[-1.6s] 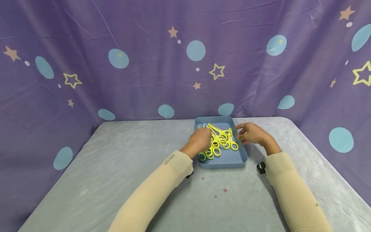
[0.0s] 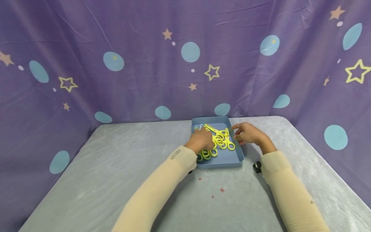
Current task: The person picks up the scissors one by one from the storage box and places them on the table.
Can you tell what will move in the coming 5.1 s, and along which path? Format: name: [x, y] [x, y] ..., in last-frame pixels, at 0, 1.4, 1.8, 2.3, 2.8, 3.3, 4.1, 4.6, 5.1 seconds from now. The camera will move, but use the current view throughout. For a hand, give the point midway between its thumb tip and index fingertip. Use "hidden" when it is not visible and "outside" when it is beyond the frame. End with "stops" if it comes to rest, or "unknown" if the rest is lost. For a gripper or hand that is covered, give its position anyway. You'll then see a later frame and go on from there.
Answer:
light green scissors: hidden hidden hidden hidden hidden hidden [208, 126] [196, 117] [172, 119]
left hand: [206, 139] [205, 145] [206, 144] [207, 141] [206, 139] [205, 139] [207, 137] [197, 128] [171, 129]

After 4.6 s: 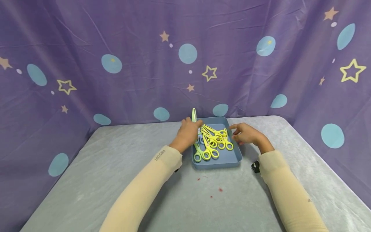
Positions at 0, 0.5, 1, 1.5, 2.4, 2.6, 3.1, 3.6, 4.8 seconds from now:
light green scissors: [194, 118] [170, 120] [151, 122] [139, 125] hidden hidden [142, 137] stops
left hand: [195, 128] [170, 130] [154, 128] [143, 132] [144, 137] [148, 130] [168, 125] [187, 128] [213, 146]

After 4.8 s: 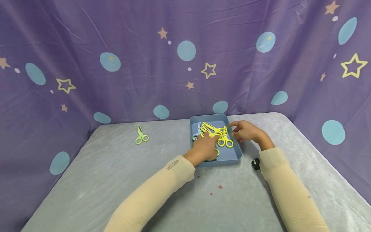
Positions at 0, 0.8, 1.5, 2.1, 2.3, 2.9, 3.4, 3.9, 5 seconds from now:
yellow scissors: [216, 151] [216, 151] [213, 152] [213, 151] [212, 155] [211, 153] [211, 153] [212, 153] [191, 119]
left hand: [213, 144] [214, 153] [208, 153] [210, 156] [210, 157] [206, 152] [205, 151] [207, 149] [194, 129]

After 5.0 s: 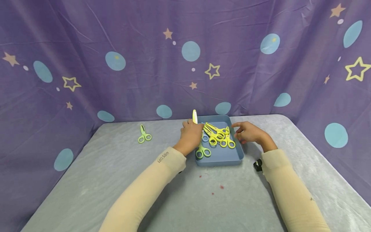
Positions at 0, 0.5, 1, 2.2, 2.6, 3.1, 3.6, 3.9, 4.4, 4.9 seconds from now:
yellow scissors: [195, 119] [175, 117] [160, 120] [162, 135] [159, 135] [160, 137] [155, 134] stops
left hand: [197, 129] [176, 127] [160, 131] [156, 138] [153, 138] [154, 137] [169, 128] [180, 125] [199, 126] [210, 130]

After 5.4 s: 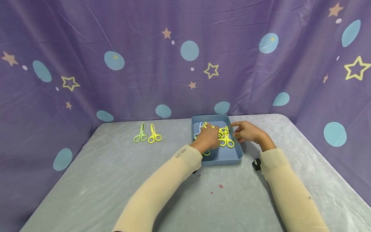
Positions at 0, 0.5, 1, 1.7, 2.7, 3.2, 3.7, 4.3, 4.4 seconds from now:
yellow scissors: [207, 130] [205, 128] [206, 126] [208, 127] [212, 126] [203, 118] [183, 116] [171, 119] [170, 120]
left hand: [214, 134] [213, 135] [209, 139] [211, 137] [212, 134] [203, 125] [184, 122] [173, 125] [172, 126]

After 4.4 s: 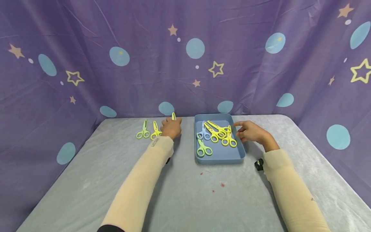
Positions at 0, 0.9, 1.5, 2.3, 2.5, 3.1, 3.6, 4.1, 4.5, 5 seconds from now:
yellow scissors: [173, 118] [171, 122] [170, 122] [170, 130] stops
left hand: [175, 124] [174, 128] [170, 128] [185, 120] [191, 119] [203, 120] [211, 127] [215, 130] [216, 135] [214, 137]

